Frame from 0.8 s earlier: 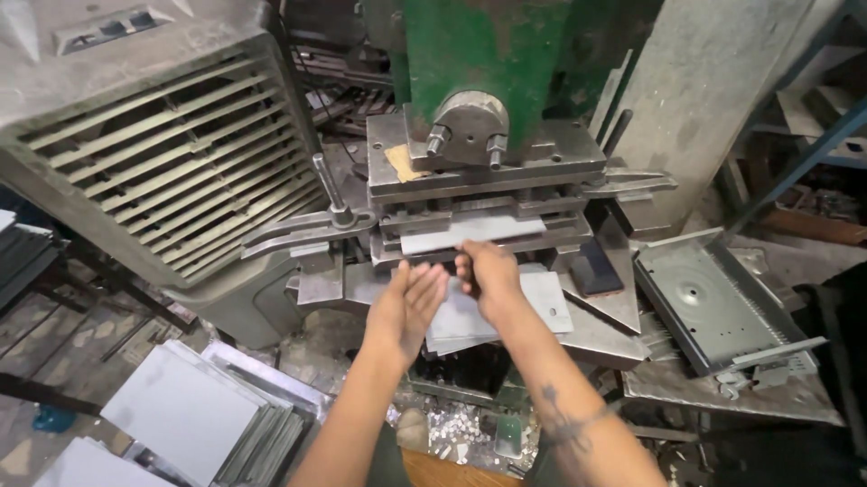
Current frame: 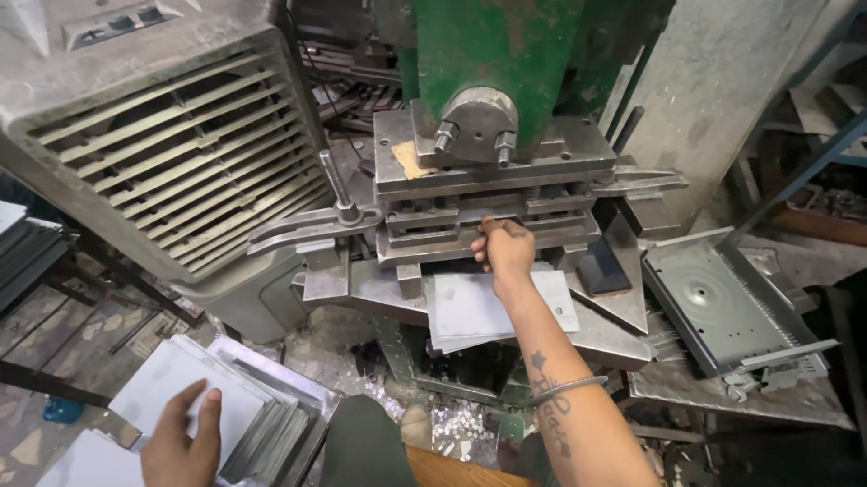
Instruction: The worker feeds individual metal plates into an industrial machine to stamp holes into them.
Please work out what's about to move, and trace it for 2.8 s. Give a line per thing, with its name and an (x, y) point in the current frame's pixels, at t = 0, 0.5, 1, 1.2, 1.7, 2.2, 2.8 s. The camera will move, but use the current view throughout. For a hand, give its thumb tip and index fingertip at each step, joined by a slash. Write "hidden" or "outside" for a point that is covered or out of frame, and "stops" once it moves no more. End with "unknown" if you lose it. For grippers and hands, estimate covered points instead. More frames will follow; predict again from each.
flat gray metal plate: (485, 216) (484, 213) (485, 217) (486, 219) (502, 302) stops
flat gray metal plate: (186, 400) (186, 400) (188, 405) (193, 401) (194, 392) (379, 294) (489, 216)
left hand: (217, 399)/(204, 394) (248, 446)/(214, 412) (247, 462)/(223, 423) (253, 463)/(227, 420) (243, 448)/(228, 419) (294, 332)/(305, 324) (380, 303)/(396, 301)
right hand: (489, 221)/(480, 226) (488, 219)/(478, 229) (487, 221)/(478, 225) (491, 218)/(480, 217) (504, 335)/(493, 343) (472, 342)/(460, 334) (468, 226)/(464, 231)

